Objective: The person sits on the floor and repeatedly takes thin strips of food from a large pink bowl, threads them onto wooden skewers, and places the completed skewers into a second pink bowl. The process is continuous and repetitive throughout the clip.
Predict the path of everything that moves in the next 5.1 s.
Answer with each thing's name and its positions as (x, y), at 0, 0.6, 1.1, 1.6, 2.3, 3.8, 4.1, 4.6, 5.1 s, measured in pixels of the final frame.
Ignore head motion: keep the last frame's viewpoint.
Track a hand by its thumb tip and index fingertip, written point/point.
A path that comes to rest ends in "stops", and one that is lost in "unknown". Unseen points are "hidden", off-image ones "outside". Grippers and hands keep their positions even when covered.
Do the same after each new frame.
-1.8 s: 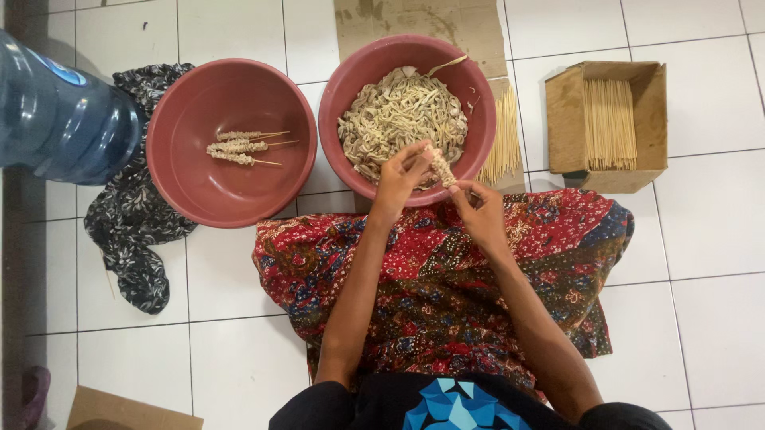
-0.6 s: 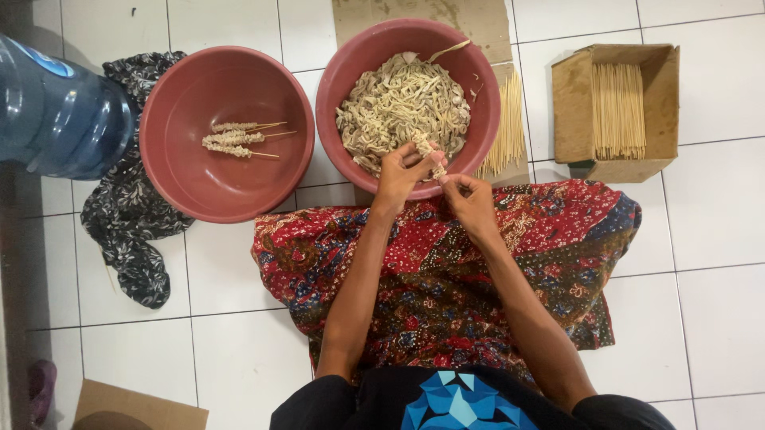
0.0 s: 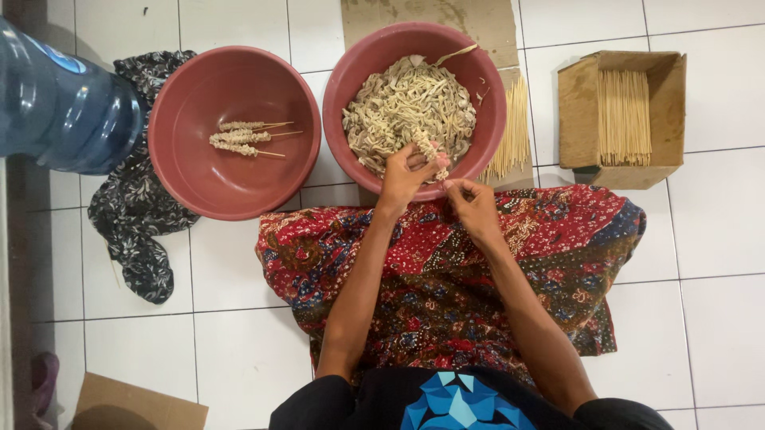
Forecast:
wooden skewer loaded with food strips: (435, 160) (434, 152) (305, 106) (248, 144) stops
thin wooden skewer: hidden hidden hidden hidden hidden (462, 89) (419, 78) (431, 53) (481, 91)
pale thin food strip: hidden hidden hidden hidden hidden (422, 87) (402, 86) (416, 104) (419, 129)
left hand: (442, 162)/(437, 143) (443, 166)/(436, 137) (383, 153)/(389, 143) (383, 142)/(389, 139) (416, 131)/(408, 131) (418, 77)/(417, 75) (397, 64)/(399, 61) (410, 113)/(403, 98) (393, 134)/(390, 127)
right hand: (447, 185)/(440, 188) (444, 179)/(437, 187) (318, 123)/(322, 124) (519, 117)/(523, 117) (511, 147)/(516, 149) (474, 120)/(466, 133) (421, 122)/(429, 130) (428, 107)/(436, 109) (450, 125)/(450, 128)

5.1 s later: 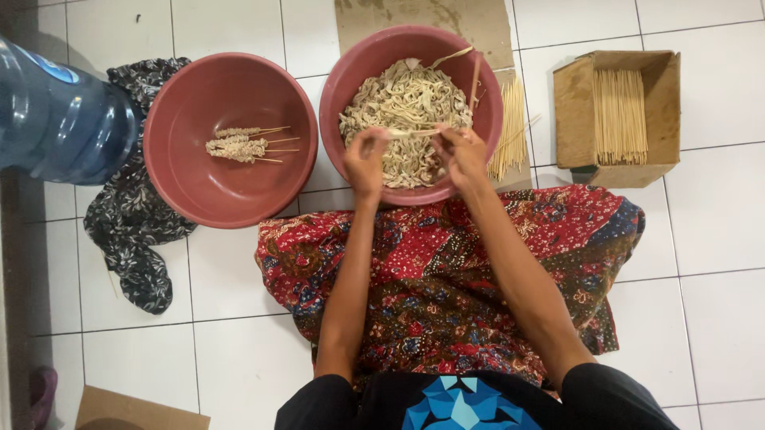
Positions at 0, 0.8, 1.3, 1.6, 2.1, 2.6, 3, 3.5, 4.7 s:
thin wooden skewer: (473, 93) (434, 77) (421, 92) (425, 96) (481, 89) (488, 78) (394, 97) (465, 67) (446, 107)
pale thin food strip: (412, 133) (403, 138) (408, 140) (412, 146) (379, 127) (391, 131) (405, 139) (410, 140) (388, 137)
left hand: (386, 139)/(383, 131) (387, 133)/(381, 117) (407, 146)/(394, 115) (408, 148)/(398, 122) (379, 132)/(369, 110) (388, 132)/(388, 122) (405, 138)/(410, 137) (406, 131)/(409, 125) (345, 120)/(350, 118)
right hand: (443, 128)/(443, 131) (429, 136)/(435, 136) (419, 143)/(438, 151) (423, 144)/(429, 152) (472, 128)/(473, 137) (466, 91)/(478, 104) (415, 140)/(420, 139) (469, 105)/(470, 113) (427, 154)/(446, 165)

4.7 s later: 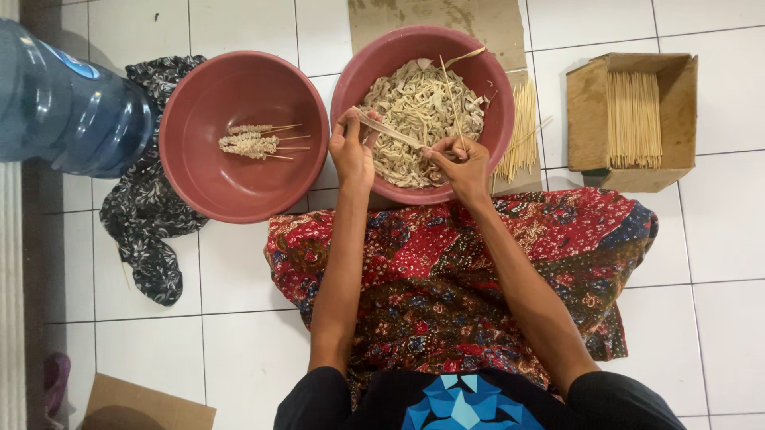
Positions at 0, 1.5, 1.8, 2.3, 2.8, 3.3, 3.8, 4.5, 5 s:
thin wooden skewer: (453, 104) (421, 177) (419, 177) (416, 170) (424, 169) (422, 170) (424, 171) (431, 171) (435, 168)
pale thin food strip: (393, 133) (405, 162) (405, 161) (409, 159) (406, 154) (406, 154) (412, 155) (420, 157) (427, 157)
left hand: (351, 114)/(356, 113) (397, 151)/(400, 145) (398, 151)/(399, 142) (401, 150)/(402, 141) (401, 150)/(397, 138) (401, 150)/(402, 143) (407, 154)/(410, 149) (411, 155)/(414, 147) (422, 160)/(419, 149)
right hand: (433, 150)/(451, 162) (442, 200)/(433, 188) (430, 193)/(425, 186) (429, 182)/(423, 181) (435, 183)/(428, 169) (434, 184)/(425, 168) (433, 180)/(424, 167) (442, 184)/(434, 170) (441, 178)/(434, 165)

